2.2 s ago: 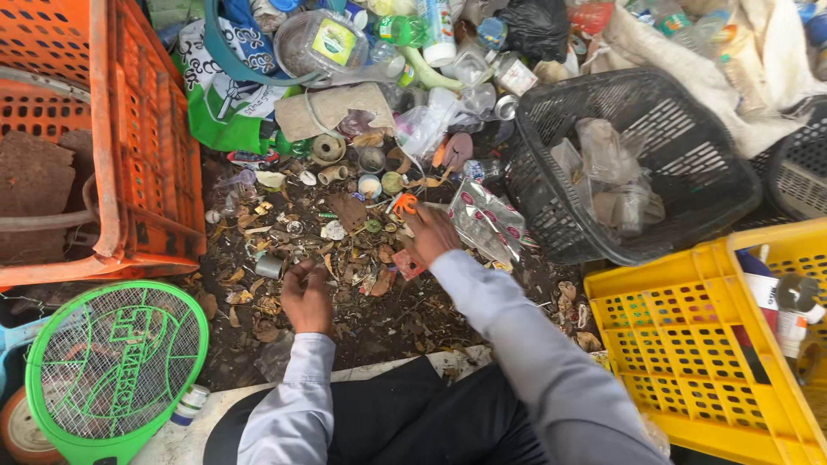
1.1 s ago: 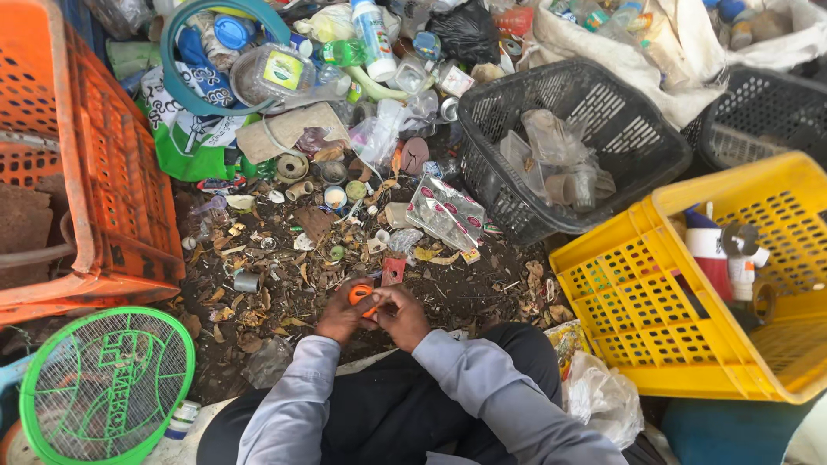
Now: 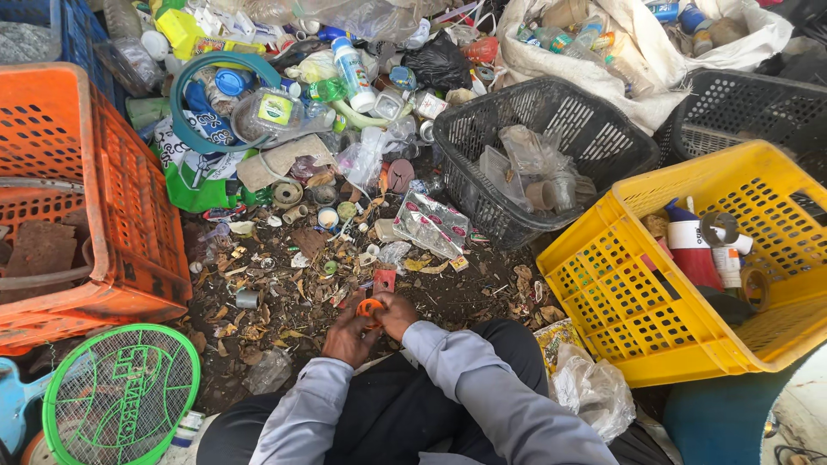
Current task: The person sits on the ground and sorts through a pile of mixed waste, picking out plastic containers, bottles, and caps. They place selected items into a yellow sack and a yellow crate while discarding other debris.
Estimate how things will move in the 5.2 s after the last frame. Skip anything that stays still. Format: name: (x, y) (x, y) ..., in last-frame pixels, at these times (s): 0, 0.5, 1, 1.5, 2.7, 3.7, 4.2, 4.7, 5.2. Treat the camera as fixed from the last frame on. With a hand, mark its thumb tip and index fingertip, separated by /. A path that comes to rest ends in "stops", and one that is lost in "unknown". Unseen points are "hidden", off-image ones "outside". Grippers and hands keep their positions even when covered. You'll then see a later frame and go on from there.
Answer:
small orange plastic ball: (371, 310) (366, 308) (366, 315) (384, 298) hidden hidden hidden hidden hidden
plastic compartment tray with foil lid: (432, 225) (432, 225) (432, 225) (432, 225) (432, 225) (458, 222) (602, 156) (580, 162) (580, 162)
small white plastic bottle: (386, 230) (386, 230) (386, 230) (386, 230) (386, 230) (386, 230) (386, 230) (392, 219) (382, 304)
left hand: (376, 331)/(371, 318) (374, 327)/(359, 298) (376, 329)/(359, 288) (383, 324)/(369, 293) (337, 291)/(325, 279) (342, 293)/(335, 285) (348, 297)/(340, 288) (341, 290)/(335, 282) (336, 291)/(330, 284)
right hand: (371, 313)/(367, 301) (359, 322)/(355, 304) (366, 309)/(365, 308) (383, 295)/(380, 288) (538, 261)/(529, 257) (501, 221)/(495, 211) (552, 174)/(548, 173) (405, 241)/(403, 216) (405, 313)/(397, 298)

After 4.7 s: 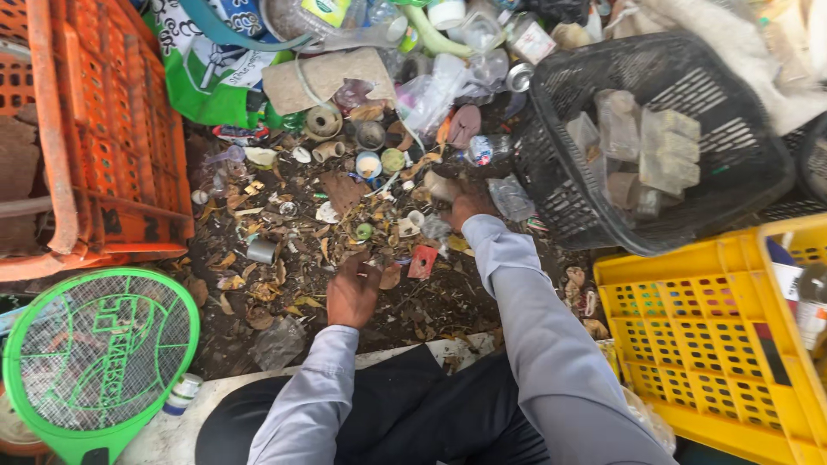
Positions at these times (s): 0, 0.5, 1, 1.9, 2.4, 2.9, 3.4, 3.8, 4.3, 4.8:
small white plastic bottle: (442, 187) (426, 309) hidden hidden hidden hidden hidden hidden hidden hidden
small brown shell piece: hidden hidden hidden (394, 179) (380, 283) (381, 335) outside outside outside hidden
left hand: (373, 270)/(364, 255) (366, 269)/(358, 257) (378, 276)/(367, 261) (352, 267)/(350, 268) (390, 294)/(379, 266) (387, 343)/(351, 289) (389, 334)/(373, 313) (379, 398)/(366, 386) outside outside
right hand: (446, 210)/(451, 179) (444, 314)/(436, 291) outside (409, 186)/(402, 176) (396, 295)/(394, 272) (391, 349)/(392, 300) outside outside/(294, 452) (377, 306)/(376, 292) (390, 305)/(380, 281)

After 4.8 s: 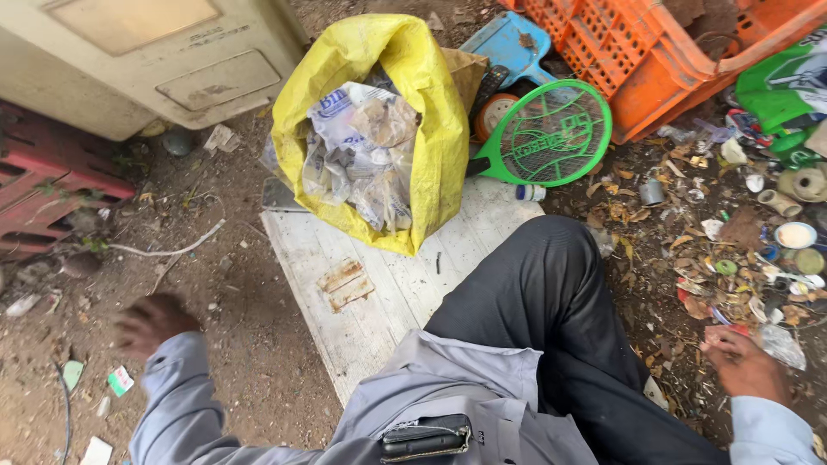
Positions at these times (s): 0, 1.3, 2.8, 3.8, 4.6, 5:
dark bottle with white string: hidden hidden (798, 273) outside stops
long clear plastic bag: outside outside outside outside (788, 358) (769, 288)
left hand: (200, 295)/(147, 296) (720, 287)/(707, 269) (772, 323)/(756, 279) (768, 322)/(763, 313) (732, 327)/(747, 316) (727, 279)/(732, 275)
right hand: (702, 346)/(717, 330) (820, 281)/outside (731, 383)/(765, 358) outside (693, 360)/(693, 350) outside

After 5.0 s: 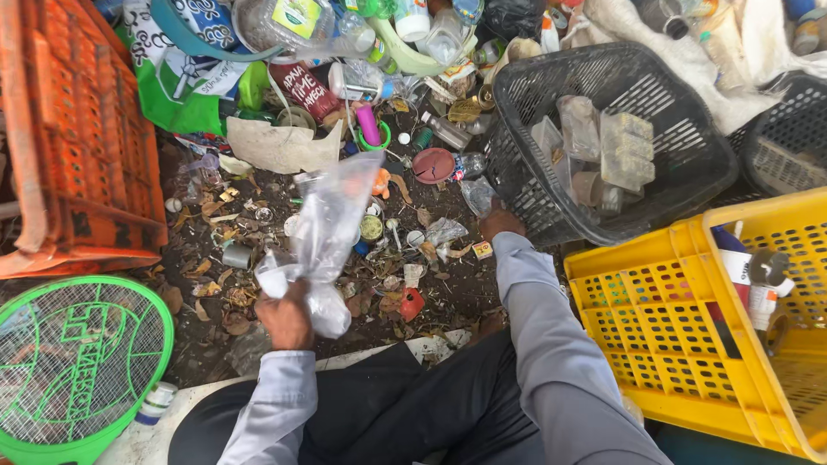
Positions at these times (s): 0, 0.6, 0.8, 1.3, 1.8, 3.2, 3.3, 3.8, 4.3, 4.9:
long clear plastic bag: (326, 232) (300, 230) (236, 229) (266, 215) (329, 279) hidden hidden hidden hidden hidden
left hand: (301, 283)/(298, 275) (296, 289)/(285, 272) (254, 291)/(239, 279) (277, 282)/(258, 267) (318, 304)/(320, 293) outside outside outside outside outside
right hand: (479, 220)/(499, 199) (334, 288)/(323, 281) (358, 168)/(354, 154) (341, 98)/(349, 71) (334, 344)/(321, 327) outside outside outside (380, 329)/(372, 311) (336, 377)/(326, 352)

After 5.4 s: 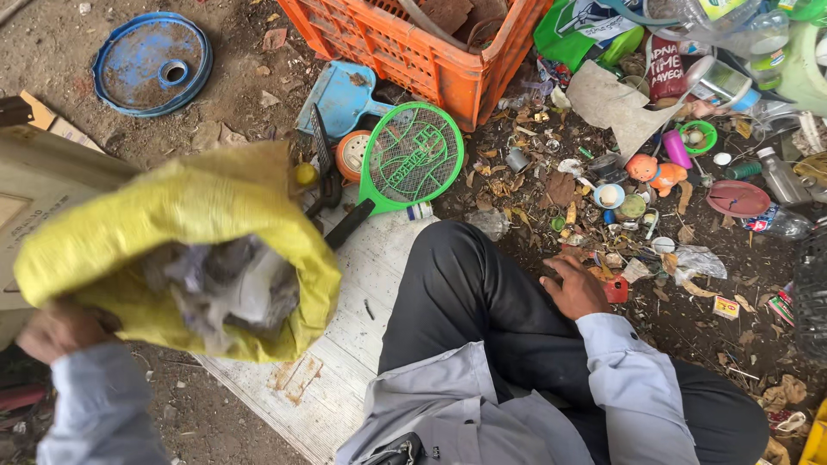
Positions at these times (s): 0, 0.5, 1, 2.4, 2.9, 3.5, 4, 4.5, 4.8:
yellow woven sack: (181, 258) (216, 270) (238, 235) (312, 216) stops
small round jar with gold lid: (633, 205) (633, 205) (633, 205) (633, 205) (684, 208) (728, 260) (644, 254) (734, 322) (615, 299)
left hand: (76, 290)/(91, 299) (144, 314)/(152, 320) (180, 303)/(190, 304) (294, 253)/(263, 244) unknown
right hand: (543, 281)/(546, 263) (540, 286)/(541, 267) (541, 278)/(542, 257) (570, 313)/(574, 294) (665, 227)/(671, 199) (727, 267)/(724, 252) (612, 260)/(628, 249) (719, 326)/(730, 313) (606, 300)/(602, 285)

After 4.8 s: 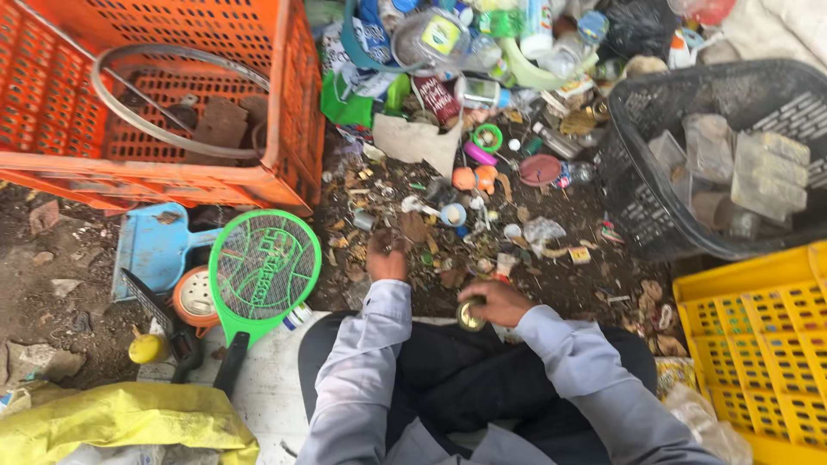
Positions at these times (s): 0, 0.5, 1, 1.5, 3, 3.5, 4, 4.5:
small round jar with gold lid: (473, 314) (362, 118) hidden hidden hidden hidden hidden hidden
torn beige sheet: (417, 142) (417, 142) (417, 142) (425, 147) (408, 216) (405, 211) (407, 214) (485, 282)
orange plastic doll: (474, 178) (474, 178) (474, 178) (474, 178) (479, 130) (497, 168) (574, 313) (560, 273)
skin-colored doll legs: hidden hidden hidden hidden hidden (508, 128) (552, 278) (494, 312)
left hand: (399, 243)/(387, 232) (389, 237)/(381, 230) (400, 236)/(393, 232) (405, 234)/(399, 229) (411, 232)/(407, 219) (409, 232)/(406, 218) (411, 237)/(405, 217) (451, 294)/(469, 268)
right hand: (470, 310)/(461, 298) (378, 126)/(377, 130) unknown

